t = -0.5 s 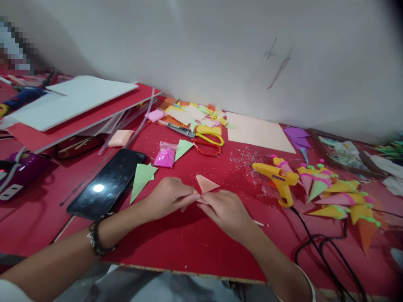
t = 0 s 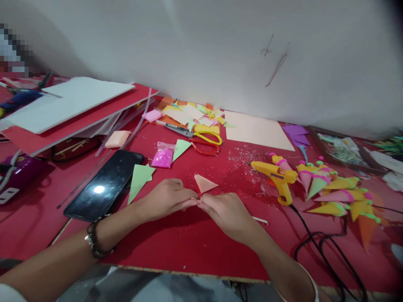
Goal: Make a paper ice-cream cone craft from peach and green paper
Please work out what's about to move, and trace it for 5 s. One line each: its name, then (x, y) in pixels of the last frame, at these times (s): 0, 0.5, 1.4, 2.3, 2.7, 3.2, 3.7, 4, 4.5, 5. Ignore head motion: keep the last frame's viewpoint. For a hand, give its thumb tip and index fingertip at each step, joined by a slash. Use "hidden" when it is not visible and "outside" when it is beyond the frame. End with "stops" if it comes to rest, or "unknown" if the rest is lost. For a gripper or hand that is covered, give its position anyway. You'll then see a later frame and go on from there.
peach paper triangle stack: (195, 200) (197, 203) (196, 215) (184, 177) (180, 172) stops
peach paper triangle stack: (204, 183) (204, 183) (204, 183) (204, 183) (204, 183) (203, 182) (197, 179) (199, 180) (201, 183) (197, 181)
thin wooden stick: (233, 211) hidden hidden (229, 194) (234, 194) (229, 195) (224, 198) (226, 199) (227, 201) (224, 201)
left hand: (196, 203)/(194, 202) (196, 206)/(194, 205) (193, 218)/(190, 213) (183, 179)/(183, 176) (180, 172)/(177, 173) (192, 189)/(191, 183) (193, 184)/(194, 196) (196, 190)/(202, 197) (198, 188)/(201, 197) (195, 185)/(189, 202)
right hand: (199, 205)/(205, 210) (199, 206)/(200, 216) (199, 215)/(202, 232) (212, 191)/(208, 187) (213, 189)/(211, 185) (210, 190)/(209, 190) (207, 191)/(203, 187) (207, 189)/(207, 197) (204, 191)/(207, 202) (204, 194)/(205, 203)

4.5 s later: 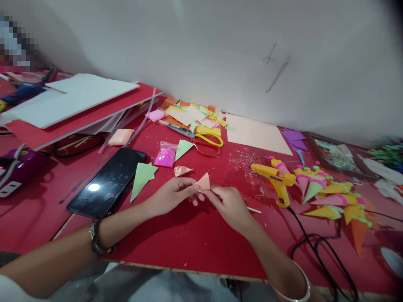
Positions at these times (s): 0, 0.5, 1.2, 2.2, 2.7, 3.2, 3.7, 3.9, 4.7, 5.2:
peach paper triangle stack: (203, 183) (199, 181) (199, 182) (195, 192) (193, 187) (194, 188) (198, 204) (195, 216) (197, 195) (197, 195)
thin wooden stick: (229, 201) (225, 202) (227, 204) (224, 209) (234, 205) (229, 202) (229, 204) stops
left hand: (201, 187)/(203, 197) (198, 185)/(192, 201) (198, 185)/(191, 200) (200, 200)/(193, 212) (201, 188)/(185, 206) (199, 188)/(195, 214) (199, 208)/(198, 210) (198, 216)/(194, 213) (201, 200)/(191, 211) (199, 191)/(191, 208)
right hand: (207, 191)/(208, 202) (206, 193)/(206, 203) (202, 197)/(207, 201) (201, 204)/(207, 217) (206, 199)/(203, 194) (201, 199)/(204, 203) (203, 211)/(209, 224) (202, 214)/(209, 230) (203, 204)/(207, 211) (200, 202)/(204, 202)

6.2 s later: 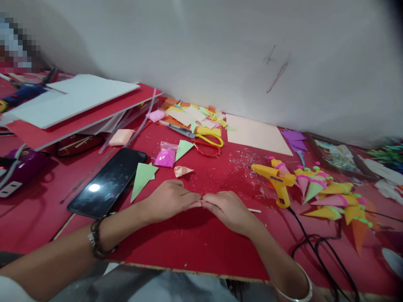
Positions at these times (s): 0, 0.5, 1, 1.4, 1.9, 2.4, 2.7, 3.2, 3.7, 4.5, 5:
peach paper triangle stack: hidden hidden (197, 205) (189, 186) (174, 173) (180, 180) (182, 182) (185, 182) (186, 181) (195, 179) (204, 180)
thin wooden stick: (229, 206) (229, 208) (228, 210) (223, 196) (224, 175) stops
left hand: (200, 203)/(195, 202) (200, 212)/(200, 206) (200, 212)/(199, 199) (192, 180)/(198, 179) (185, 171)/(189, 165) (194, 181)/(196, 175) (194, 186)/(199, 177) (194, 182)/(202, 169) (192, 180)/(200, 172) (176, 161)/(179, 154) (185, 173)/(178, 171)
right hand: (203, 203)/(206, 210) (204, 211)/(208, 224) (204, 209)/(203, 209) (206, 207)/(201, 192) (213, 172)/(209, 158) (199, 186)/(196, 184) (197, 187)/(192, 188) (205, 189)/(199, 191) (209, 187)/(205, 187) (217, 184)/(212, 184) (217, 186)/(214, 186)

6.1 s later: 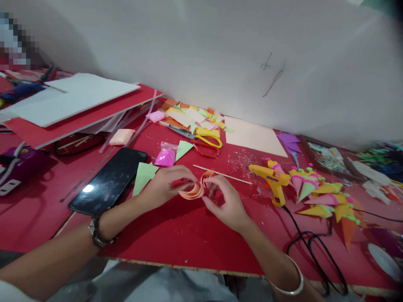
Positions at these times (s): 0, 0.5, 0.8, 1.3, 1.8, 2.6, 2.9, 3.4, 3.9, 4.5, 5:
peach paper triangle stack: (191, 191) (191, 191) (193, 191) (194, 190) (192, 187) (194, 194) (192, 201) (216, 185) (220, 186) (221, 187) (202, 197)
peach paper triangle stack: (207, 177) (207, 177) (207, 177) (207, 177) (207, 177) (207, 177) (207, 177) (207, 177) (210, 181) (210, 180) (196, 175)
left hand: (193, 184)/(195, 183) (191, 180)/(192, 182) (191, 181)/(193, 182) (192, 179)/(192, 181) (189, 175)/(189, 176) (193, 183)/(195, 185) (193, 188)/(197, 190) (194, 183)/(196, 180) (201, 179)/(206, 172) (206, 175)/(205, 174) (191, 169)/(190, 168)
right hand: (206, 198)/(203, 185) (203, 202)/(203, 197) (204, 201)/(203, 200) (206, 198)/(204, 199) (203, 202)/(202, 204) (209, 193)/(202, 190) (204, 198)/(197, 197) (227, 185)/(223, 187) (229, 187)/(224, 188) (228, 188)/(223, 188) (276, 203)/(279, 205)

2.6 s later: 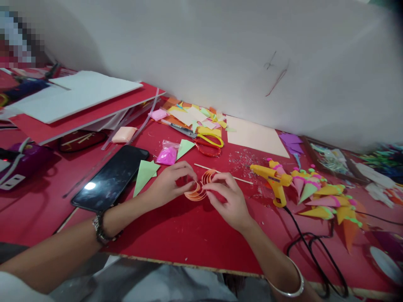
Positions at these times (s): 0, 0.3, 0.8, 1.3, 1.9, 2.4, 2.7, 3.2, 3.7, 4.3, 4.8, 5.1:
peach paper triangle stack: (195, 193) (193, 199) (217, 184) (221, 185) (222, 186) (203, 196) stops
peach paper triangle stack: (208, 176) (208, 176) (208, 176) (211, 180) (212, 179) (198, 173) (196, 170) (194, 167) (199, 174) stops
yellow hot glue gun: (273, 178) (273, 178) (273, 178) (273, 178) (273, 178) (273, 178) (272, 177) (263, 159) (242, 171) (239, 171) stops
left hand: (195, 181)/(196, 183) (195, 187)/(198, 189) (195, 182)/(198, 179) (203, 178)/(208, 171) (207, 174)/(207, 173) (193, 167)/(192, 167) (190, 167)/(190, 168) (190, 167)/(192, 173) (193, 173)/(187, 183) (194, 174)/(192, 183) (193, 174)/(190, 183) (193, 172)/(188, 182)
right hand: (211, 192)/(203, 188) (205, 197)/(198, 196) (228, 185)/(225, 186) (230, 187)/(225, 187) (229, 188)/(224, 187) (277, 203)/(280, 206) (271, 188)/(274, 184) (243, 172)/(259, 174) (228, 179)/(242, 189) (230, 180)/(237, 188) (234, 181)/(239, 187) (234, 181)/(239, 187)

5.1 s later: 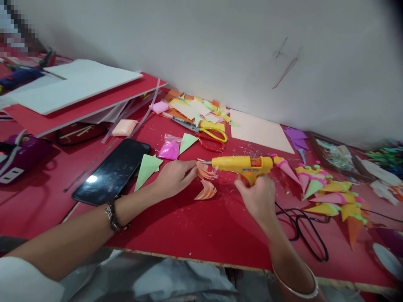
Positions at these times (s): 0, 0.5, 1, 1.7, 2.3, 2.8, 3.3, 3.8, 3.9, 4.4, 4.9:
peach paper triangle stack: (205, 171) (205, 171) (204, 170) (202, 169) (202, 168) (202, 167) (200, 164) (202, 173) (202, 171) (195, 159) (194, 165)
yellow hot glue gun: (244, 166) (244, 166) (243, 165) (243, 165) (243, 165) (245, 163) (278, 167) stops
left hand: (196, 167)/(191, 177) (196, 167)/(190, 178) (195, 166)/(189, 176) (194, 165)/(188, 175) (194, 164)/(187, 175) (193, 164)/(187, 176) (191, 161)/(185, 173) (193, 166)/(186, 181) (193, 165)/(187, 177) (184, 156)/(183, 164) (183, 156)/(188, 157)
right hand: (239, 177)/(243, 183) (239, 177)/(243, 183) (241, 178)/(242, 181) (243, 177)/(244, 180) (244, 177)/(245, 177) (241, 173)/(247, 173) (273, 175)/(274, 176) (272, 180)/(280, 179) (277, 184)/(293, 184) (221, 197)/(209, 192) (215, 192)/(210, 193)

